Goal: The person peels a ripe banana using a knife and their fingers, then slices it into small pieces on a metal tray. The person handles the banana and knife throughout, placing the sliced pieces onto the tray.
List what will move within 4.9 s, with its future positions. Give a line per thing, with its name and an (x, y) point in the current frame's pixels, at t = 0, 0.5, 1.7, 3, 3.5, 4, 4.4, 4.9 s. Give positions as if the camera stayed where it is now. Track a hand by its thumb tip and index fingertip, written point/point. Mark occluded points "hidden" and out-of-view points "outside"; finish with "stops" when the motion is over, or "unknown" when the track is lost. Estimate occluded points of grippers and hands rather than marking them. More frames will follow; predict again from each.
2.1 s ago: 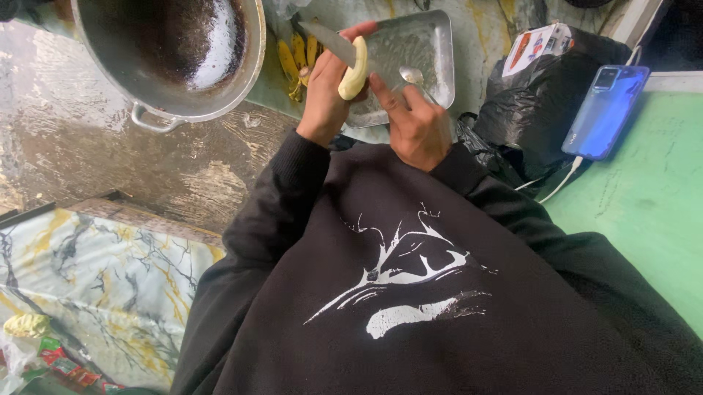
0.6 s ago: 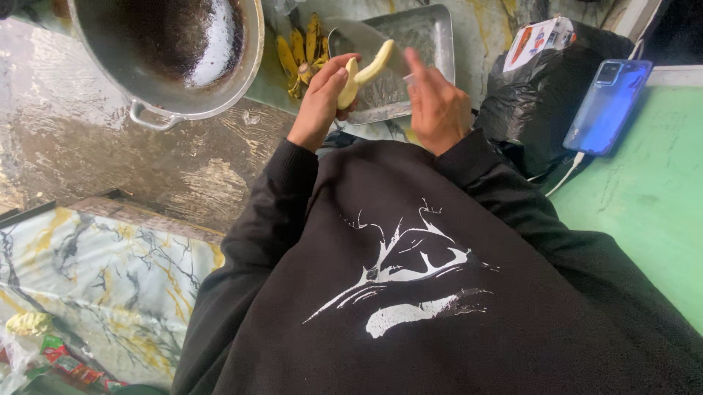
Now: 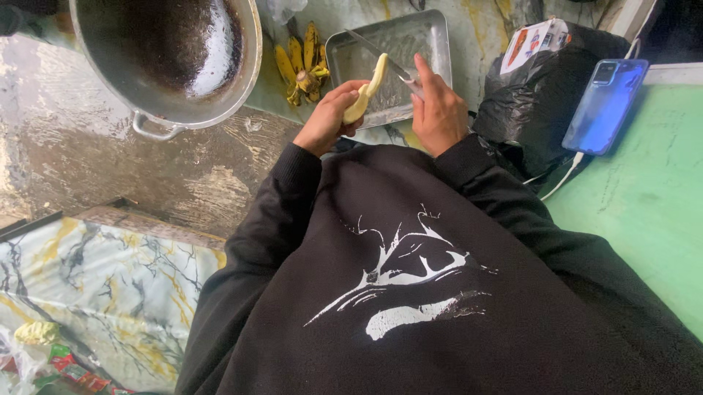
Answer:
kitchen knife: (391, 64) (408, 52) (343, 80) (348, 77) (343, 71) (340, 65) (332, 62) (342, 54)
peeled banana: (367, 94) (358, 95) (341, 72) (348, 66) (349, 66) (352, 70) (344, 67) (348, 72)
left hand: (354, 92)/(372, 84) (353, 88)/(364, 83) (323, 51)/(331, 44) (335, 50)/(344, 40) (331, 47)/(344, 40) (337, 46)/(351, 43) (329, 42)/(344, 42) (332, 50)/(354, 41)
right hand: (415, 95)/(421, 52) (425, 88)/(436, 48) (383, 128)/(368, 88) (385, 123)/(364, 87) (385, 120)/(363, 85) (385, 117)/(364, 83) (385, 119)/(363, 84) (390, 114)/(368, 76)

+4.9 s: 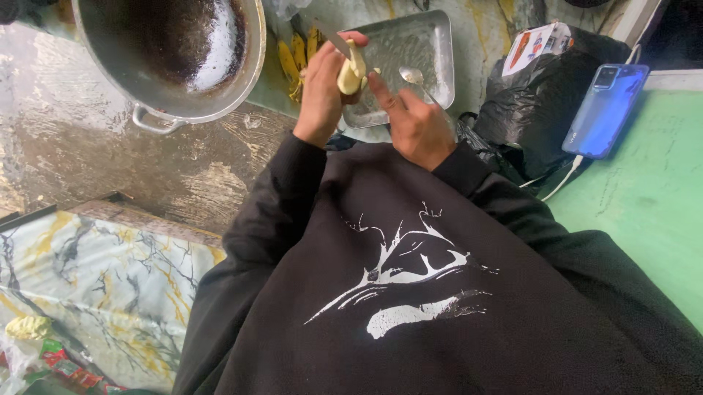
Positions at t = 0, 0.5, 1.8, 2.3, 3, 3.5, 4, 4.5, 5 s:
kitchen knife: (347, 53) (358, 62) (389, 71) (395, 75) (395, 68) (392, 67) (394, 66) (394, 60) (383, 84)
peeled banana: (353, 70) (351, 80) (371, 72) (374, 76) (386, 78) (375, 79) (368, 78) (366, 79) (356, 69)
left hand: (337, 48)/(359, 40) (342, 65)/(364, 60) (372, 82)/(369, 64) (377, 86)/(374, 64) (382, 97)/(376, 67) (386, 101)/(384, 66) (381, 101)/(380, 82) (382, 96)/(382, 78) (344, 62)/(348, 48)
right hand: (393, 113)/(373, 74) (397, 107)/(390, 66) (417, 96)/(418, 52) (417, 98)/(417, 52) (414, 90)/(417, 40) (414, 93)/(417, 46) (417, 93)/(421, 44) (415, 91)/(427, 43) (405, 113)/(407, 67)

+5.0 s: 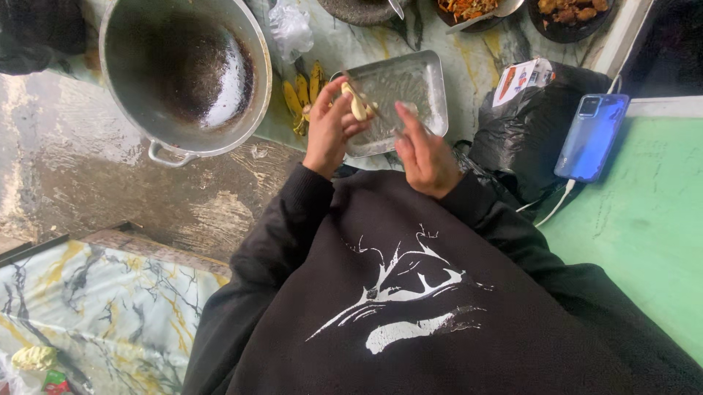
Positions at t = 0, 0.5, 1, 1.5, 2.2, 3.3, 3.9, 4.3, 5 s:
kitchen knife: (380, 116) (354, 120) (351, 122) (350, 124) (354, 121) (349, 117) (350, 115) (343, 109) (348, 105)
peeled banana: (356, 102) (344, 94) (337, 92) (335, 93) (344, 90) (343, 94) (342, 95) (352, 105) (359, 108)
left hand: (345, 96)/(348, 84) (330, 77)/(341, 69) (314, 74)/(324, 66) (311, 74)/(323, 66) (334, 72)/(340, 61) (326, 67)/(341, 66) (324, 67)/(345, 72) (331, 72)/(353, 83) (338, 77)/(361, 89)
right hand: (401, 142)/(402, 101) (380, 149)/(389, 109) (379, 148)/(386, 136) (380, 149)/(386, 136) (379, 145)/(388, 134) (379, 142)/(386, 132) (377, 140)/(386, 128) (377, 137)/(386, 124) (383, 133)/(389, 119)

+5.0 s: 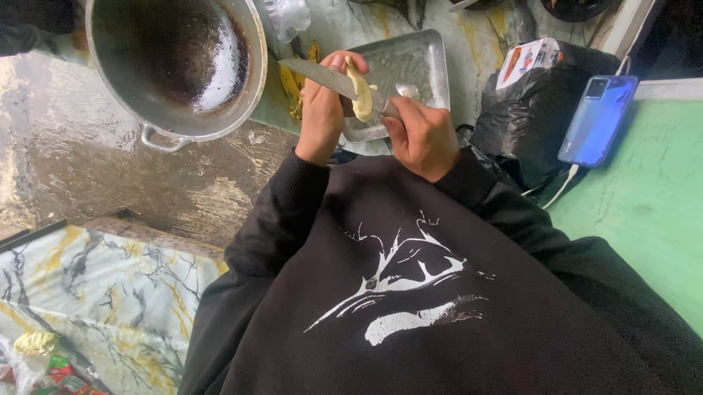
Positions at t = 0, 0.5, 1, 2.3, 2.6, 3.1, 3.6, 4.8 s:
kitchen knife: (347, 88) (358, 71) (362, 79) (421, 58) (427, 60) (429, 68) (392, 78) (387, 87)
peeled banana: (359, 91) (373, 83) (378, 91) (433, 35) (436, 34) (426, 33) (386, 86) (375, 108)
left hand: (336, 57)/(361, 70) (349, 69)/(372, 44) (360, 69)/(367, 60) (391, 89)/(390, 64) (418, 57)/(427, 28) (415, 53)/(411, 44) (377, 102)/(385, 91) (370, 110)/(380, 98)
right hand: (384, 117)/(391, 102) (386, 105)/(395, 92) (394, 111)/(402, 99) (440, 91)/(448, 94) (442, 101)/(448, 103) (444, 105)/(450, 106) (415, 109)/(423, 107) (411, 114)/(416, 97)

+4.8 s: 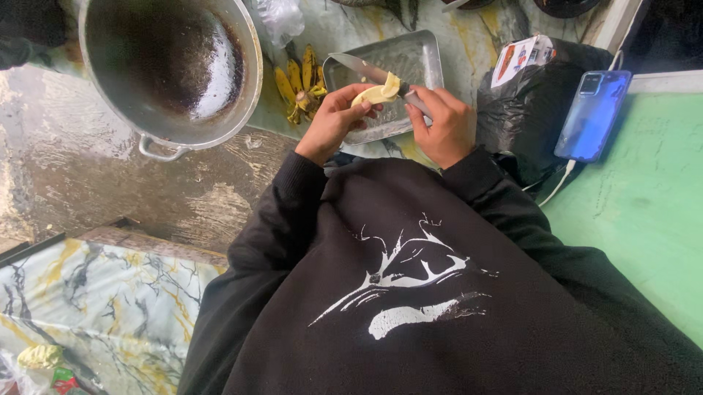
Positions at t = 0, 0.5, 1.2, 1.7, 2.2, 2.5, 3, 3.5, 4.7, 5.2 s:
kitchen knife: (384, 78) (386, 80) (383, 83) (391, 98) (397, 102) (399, 106) (412, 82) (380, 100) (370, 103) (367, 102)
peeled banana: (373, 94) (361, 87) (383, 89) (371, 84) (376, 90) (362, 94) (364, 104) (365, 110) (375, 92) (371, 93)
left hand: (368, 103)/(378, 91) (359, 94)/(363, 82) (390, 99)/(384, 91) (371, 91)/(362, 91) (374, 97)/(368, 96) (358, 98)/(352, 100) (360, 104)/(365, 100) (369, 109)/(377, 97) (371, 117)/(378, 82) (369, 115)/(373, 83)
right hand: (409, 104)/(414, 87) (409, 105)/(416, 95) (403, 109)/(410, 99) (408, 119)/(415, 111) (418, 122)/(426, 115) (422, 126)/(430, 120) (432, 109)/(437, 103) (403, 122)/(412, 123) (395, 122)/(412, 124) (391, 123)/(411, 123)

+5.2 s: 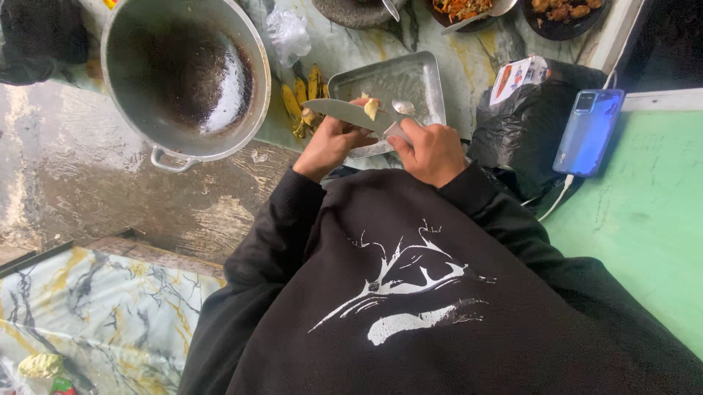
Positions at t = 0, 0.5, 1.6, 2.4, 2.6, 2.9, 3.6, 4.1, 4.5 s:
kitchen knife: (367, 117) (364, 113) (384, 96) (396, 92) (390, 110) (374, 119) (378, 132) (364, 116) (358, 115)
peeled banana: (370, 109) (369, 104) (355, 118) (363, 113) (359, 113) (356, 133) (357, 111) (347, 109) (348, 106)
left hand: (368, 130)/(373, 100) (363, 117)/(371, 93) (349, 114)/(362, 98) (359, 126)/(364, 111) (349, 127)/(352, 111) (356, 123)/(364, 118) (345, 99)/(349, 91) (327, 86)/(341, 90) (320, 83)/(342, 82)
right hand: (389, 138)/(408, 138) (388, 133)/(405, 129) (409, 122)/(413, 113) (416, 120)/(421, 106) (412, 125)/(411, 120) (402, 135)/(399, 136) (395, 141)/(393, 144) (384, 141)/(388, 136) (380, 142)/(385, 138)

